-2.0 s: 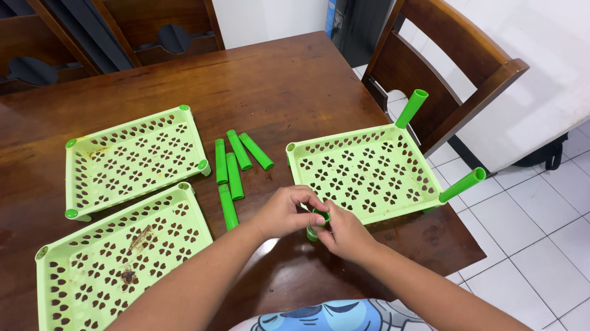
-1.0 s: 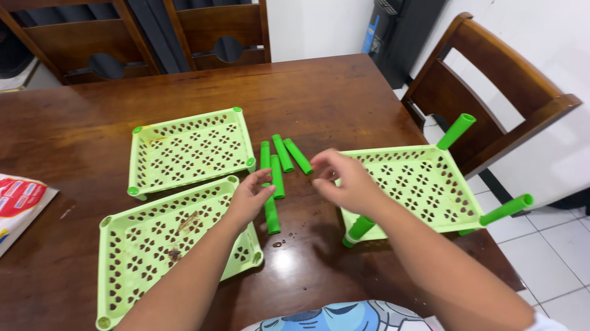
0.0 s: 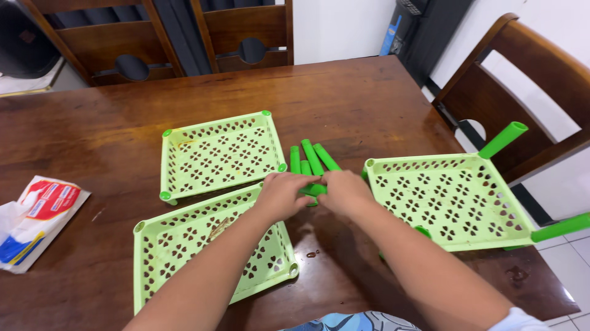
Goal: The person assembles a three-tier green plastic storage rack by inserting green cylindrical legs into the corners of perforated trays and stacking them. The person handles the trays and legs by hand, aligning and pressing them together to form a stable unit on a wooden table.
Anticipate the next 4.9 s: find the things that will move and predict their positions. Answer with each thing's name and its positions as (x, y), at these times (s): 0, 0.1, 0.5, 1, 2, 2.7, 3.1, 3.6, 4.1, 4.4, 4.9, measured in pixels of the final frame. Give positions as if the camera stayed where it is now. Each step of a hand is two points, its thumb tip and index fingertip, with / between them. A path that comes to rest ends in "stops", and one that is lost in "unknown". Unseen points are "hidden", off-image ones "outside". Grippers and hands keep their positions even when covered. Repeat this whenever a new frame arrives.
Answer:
green cylindrical leg: (417, 234) (417, 234) (417, 234) (417, 234) (417, 234) (417, 234) (417, 234) (417, 234) (395, 246) (394, 239) (396, 238)
green cylindrical leg: (313, 189) (329, 178) (363, 145) (364, 143) (368, 142) (369, 144) (367, 148) (376, 150) stops
left hand: (311, 203)/(316, 179) (327, 192)/(333, 169) (364, 151)/(356, 136) (362, 147)/(351, 136) (364, 153)/(353, 142) (365, 158)/(359, 145) (366, 159)/(358, 151) (364, 182)/(359, 158) (387, 253)/(391, 242) (389, 245)/(392, 236) (390, 245)/(396, 232)
right hand: (323, 200)/(324, 186) (336, 186)/(338, 172) (413, 154)/(416, 148) (439, 189)/(438, 185) (439, 186)/(438, 184) (386, 86)/(389, 106) (353, 98)/(359, 114) (377, 101)/(383, 118) (393, 177)/(403, 198) (395, 174)/(405, 196) (410, 176)/(418, 194)

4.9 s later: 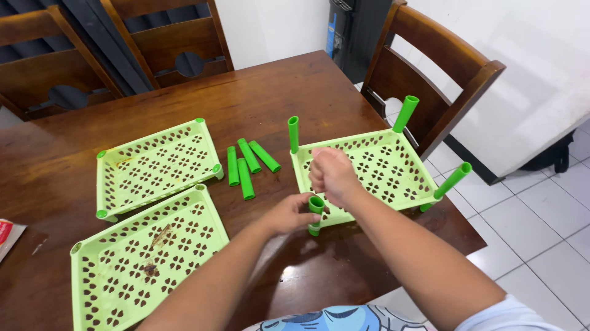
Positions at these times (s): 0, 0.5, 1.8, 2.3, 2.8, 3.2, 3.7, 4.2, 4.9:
light green tray with brown stains: (149, 260) (149, 260) (149, 260) (149, 260) (149, 260) (149, 260) (149, 260) (149, 260) (182, 253)
left hand: (319, 218)/(326, 206) (389, 179)/(392, 168) (424, 173)/(424, 154) (395, 129)/(392, 120) (394, 130)/(393, 123) (394, 132)/(393, 128) (390, 134)/(379, 117) (297, 157)/(293, 141) (106, 284)/(87, 272)
right hand: (315, 152)/(323, 166) (450, 116)/(461, 135) (457, 80)/(464, 98) (406, 55)/(416, 70) (390, 71)/(398, 84) (389, 75)/(398, 89) (391, 69)/(397, 80) (305, 102)/(299, 79) (242, 224)/(248, 215)

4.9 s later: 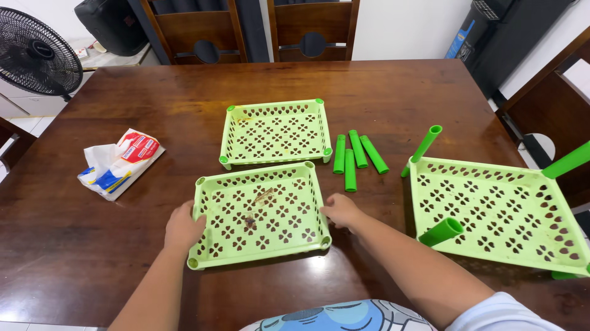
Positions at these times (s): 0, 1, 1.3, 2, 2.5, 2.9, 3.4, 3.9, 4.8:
light green perforated tray: (491, 213) (491, 213) (491, 213) (491, 213) (491, 213) (491, 213) (485, 220) (500, 249) (500, 249)
light green tray with brown stains: (260, 215) (392, 135) (472, 154) (492, 169) (468, 146) (379, 145) (394, 136) (508, 165) (510, 179)
left hand: (203, 217)/(192, 202) (304, 139)/(311, 112) (396, 159)/(396, 130) (424, 184)/(421, 151) (382, 161)/(383, 125) (310, 169)/(307, 144) (325, 149)/(331, 153) (409, 162)/(413, 157) (403, 187)/(407, 183)
right hand: (323, 209)/(329, 203) (503, 152)/(485, 144) outside outside outside (484, 215)/(482, 189) (479, 270)/(470, 246) outside outside

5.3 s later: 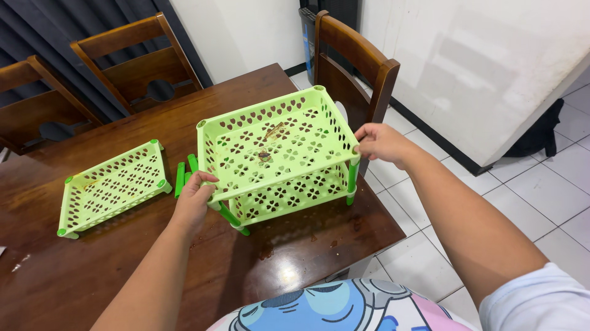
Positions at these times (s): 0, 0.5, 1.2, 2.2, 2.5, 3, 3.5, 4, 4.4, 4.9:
light green tray with brown stains: (277, 145) (278, 147) (287, 145) (273, 148) (273, 148) (273, 148) (288, 150) (283, 153) (283, 153) (287, 146)
left hand: (213, 187)/(215, 182) (215, 189)/(217, 184) (228, 188)/(230, 181) (217, 186)/(223, 172) (205, 151)/(197, 133) (294, 100)/(293, 89) (315, 101)/(312, 105) (285, 100)/(283, 97) (209, 141)/(215, 136) (238, 145)/(240, 134)
right hand: (356, 149)/(353, 144) (372, 97)/(381, 115) (356, 129)/(360, 124) (234, 141)/(242, 152) (310, 83)/(317, 101) (339, 84)/(341, 87) (309, 64)/(321, 74) (299, 69)/(310, 77) (258, 79)/(267, 85) (209, 88)/(221, 99)

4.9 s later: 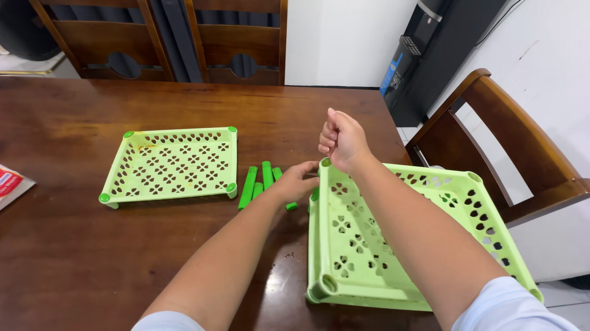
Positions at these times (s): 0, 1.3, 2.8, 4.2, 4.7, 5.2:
light green tray with brown stains: (410, 234) (412, 232) (409, 241) (424, 234) (415, 238) (424, 245)
left hand: (321, 181)/(326, 167) (323, 175)/(330, 168) (315, 161)/(316, 154) (417, 177)/(417, 170) (415, 182)/(418, 169) (419, 193)/(423, 168)
right hand: (331, 110)/(338, 129) (317, 120)/(326, 136) (541, 243)/(552, 270) (458, 125)/(467, 142) (447, 138)/(455, 152) (442, 138)/(446, 152)

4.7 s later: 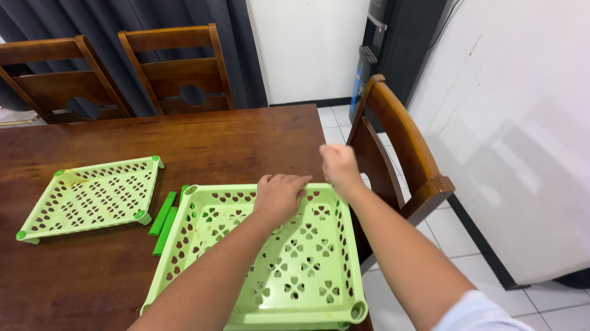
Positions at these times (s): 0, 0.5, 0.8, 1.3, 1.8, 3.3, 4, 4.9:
green cylindrical leg: (165, 231) (165, 231) (165, 231) (165, 231) (165, 231) (109, 202) (321, 178) (344, 162)
left hand: (303, 193)/(308, 179) (300, 203)/(306, 178) (248, 201)/(250, 174) (219, 239)/(224, 206) (131, 265)/(129, 239) (123, 241)/(125, 210) (207, 215)/(205, 184) (283, 202)/(283, 176)
right hand: (322, 147)/(328, 161) (323, 147)/(326, 160) (301, 138)/(310, 157) (210, 263)/(220, 249) (120, 243)/(127, 236) (114, 225)/(130, 212) (334, 151)/(335, 154) (337, 157)/(350, 144)

